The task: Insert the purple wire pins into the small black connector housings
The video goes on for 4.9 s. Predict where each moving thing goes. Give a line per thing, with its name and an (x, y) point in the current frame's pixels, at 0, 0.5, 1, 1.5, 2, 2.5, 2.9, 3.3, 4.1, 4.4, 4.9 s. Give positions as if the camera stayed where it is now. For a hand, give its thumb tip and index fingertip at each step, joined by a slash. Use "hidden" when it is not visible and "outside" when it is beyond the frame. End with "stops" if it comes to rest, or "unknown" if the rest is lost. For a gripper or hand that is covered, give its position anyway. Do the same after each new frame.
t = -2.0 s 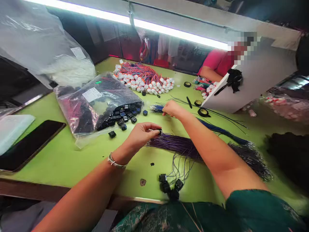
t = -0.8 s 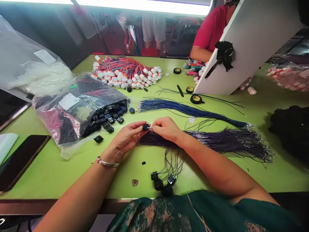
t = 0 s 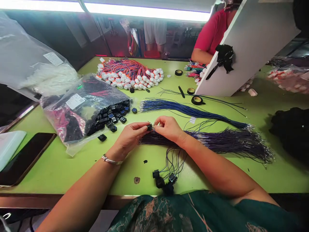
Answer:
small black connector housing: (150, 128) (150, 128) (151, 129) (147, 135) (148, 132) (145, 133) (148, 135) (144, 130) (148, 128) stops
left hand: (149, 127)/(149, 123) (149, 128)/(150, 124) (150, 129)/(149, 124) (148, 139)/(149, 134) (146, 133)/(147, 128) (144, 137)/(146, 133) (145, 138)/(146, 132) (141, 132)/(143, 127) (147, 131)/(146, 125) stops
right hand: (155, 127)/(155, 128) (155, 129)/(155, 130) (155, 128)/(154, 130) (156, 120)/(157, 125) (154, 133)/(152, 135) (155, 135)/(156, 138) (152, 138)/(153, 142) (152, 131)/(151, 132) (153, 129)/(152, 131) stops

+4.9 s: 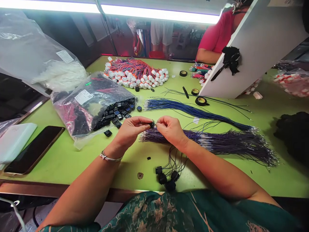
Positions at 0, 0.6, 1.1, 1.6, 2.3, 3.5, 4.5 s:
small black connector housing: (152, 125) (152, 124) (151, 125) (153, 127) (153, 127) (161, 178) (161, 178)
left hand: (152, 127)/(151, 121) (151, 125)/(150, 121) (151, 125)/(150, 121) (152, 127)/(152, 123) (152, 127)/(152, 123) (123, 127)/(125, 125) (150, 123)/(149, 123)

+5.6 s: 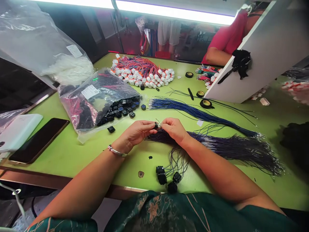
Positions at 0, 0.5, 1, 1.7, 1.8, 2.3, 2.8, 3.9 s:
small black connector housing: (156, 126) (154, 126) (155, 125) (158, 128) (158, 127) (157, 127) (155, 128) (159, 138)
thin purple wire: (203, 134) (202, 133) (203, 135) (204, 134) (204, 134) (202, 134) (204, 137) (201, 140)
left hand: (156, 126)/(158, 125) (154, 122)/(153, 124) (154, 124)/(158, 123) (160, 125)/(158, 124) (160, 125)/(158, 124) (159, 124)/(157, 124) (158, 125)/(157, 124) (163, 138)/(163, 136)
right hand: (162, 126)/(163, 129) (162, 126)/(163, 129) (162, 126)/(162, 129) (161, 129)/(162, 131) (161, 128)/(162, 130) (160, 128)/(161, 129) (179, 115)/(179, 116) (151, 112)/(152, 115)

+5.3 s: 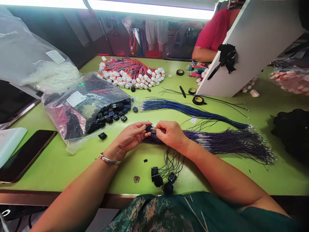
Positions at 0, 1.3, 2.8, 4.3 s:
left hand: (148, 127)/(151, 124) (153, 131)/(152, 127) (150, 130)/(149, 126) (151, 129)/(150, 126)

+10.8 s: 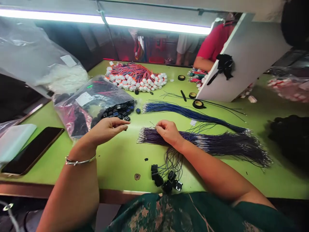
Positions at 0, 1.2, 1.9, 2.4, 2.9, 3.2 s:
left hand: (129, 127)/(131, 125) (150, 127)/(149, 126) (150, 130)/(152, 125) (150, 127)/(151, 123) stops

